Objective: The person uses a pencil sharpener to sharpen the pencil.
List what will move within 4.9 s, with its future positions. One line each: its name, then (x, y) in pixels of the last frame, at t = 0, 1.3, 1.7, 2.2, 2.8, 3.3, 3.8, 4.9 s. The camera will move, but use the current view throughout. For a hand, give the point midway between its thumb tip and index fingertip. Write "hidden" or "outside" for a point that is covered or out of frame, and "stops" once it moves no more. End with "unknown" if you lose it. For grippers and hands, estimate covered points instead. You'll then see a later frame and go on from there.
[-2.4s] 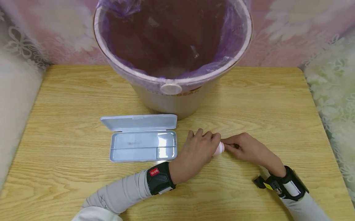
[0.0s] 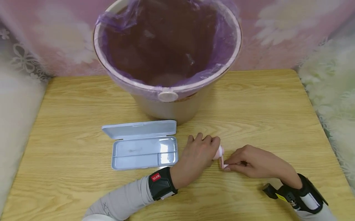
right hand: (228, 169) (222, 141) (226, 161) (230, 168) (230, 140) (222, 148) (225, 166) (225, 137)

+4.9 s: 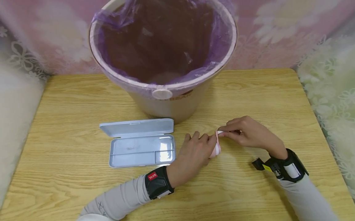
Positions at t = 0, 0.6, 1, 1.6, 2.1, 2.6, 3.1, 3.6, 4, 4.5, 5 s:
right hand: (222, 135) (223, 159) (225, 167) (228, 164) (230, 147) (222, 142) (222, 166) (225, 167) (228, 158) (223, 134) (222, 155)

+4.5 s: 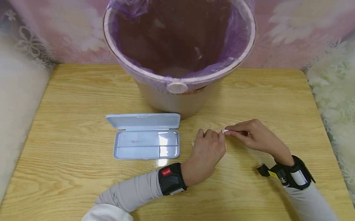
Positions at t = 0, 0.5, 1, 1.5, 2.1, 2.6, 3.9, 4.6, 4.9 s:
right hand: (229, 133) (226, 153) (228, 165) (232, 140) (225, 148) (229, 165) (226, 131) (227, 160) (235, 150)

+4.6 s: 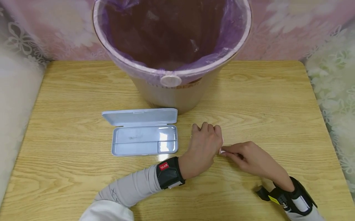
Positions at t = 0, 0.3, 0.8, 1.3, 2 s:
left hand: (214, 143) (217, 139) (214, 135) (216, 140) (225, 140)
right hand: (225, 154) (232, 144) (226, 125) (223, 144) (226, 138)

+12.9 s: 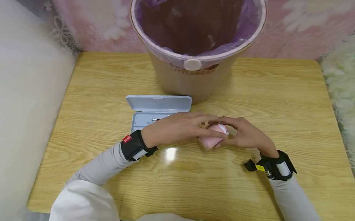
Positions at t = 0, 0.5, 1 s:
pink hand-crank pencil sharpener: (214, 136) (210, 145) hidden
clear pink shavings drawer: (206, 144) (208, 156) hidden
left hand: (211, 133) (213, 149) unknown

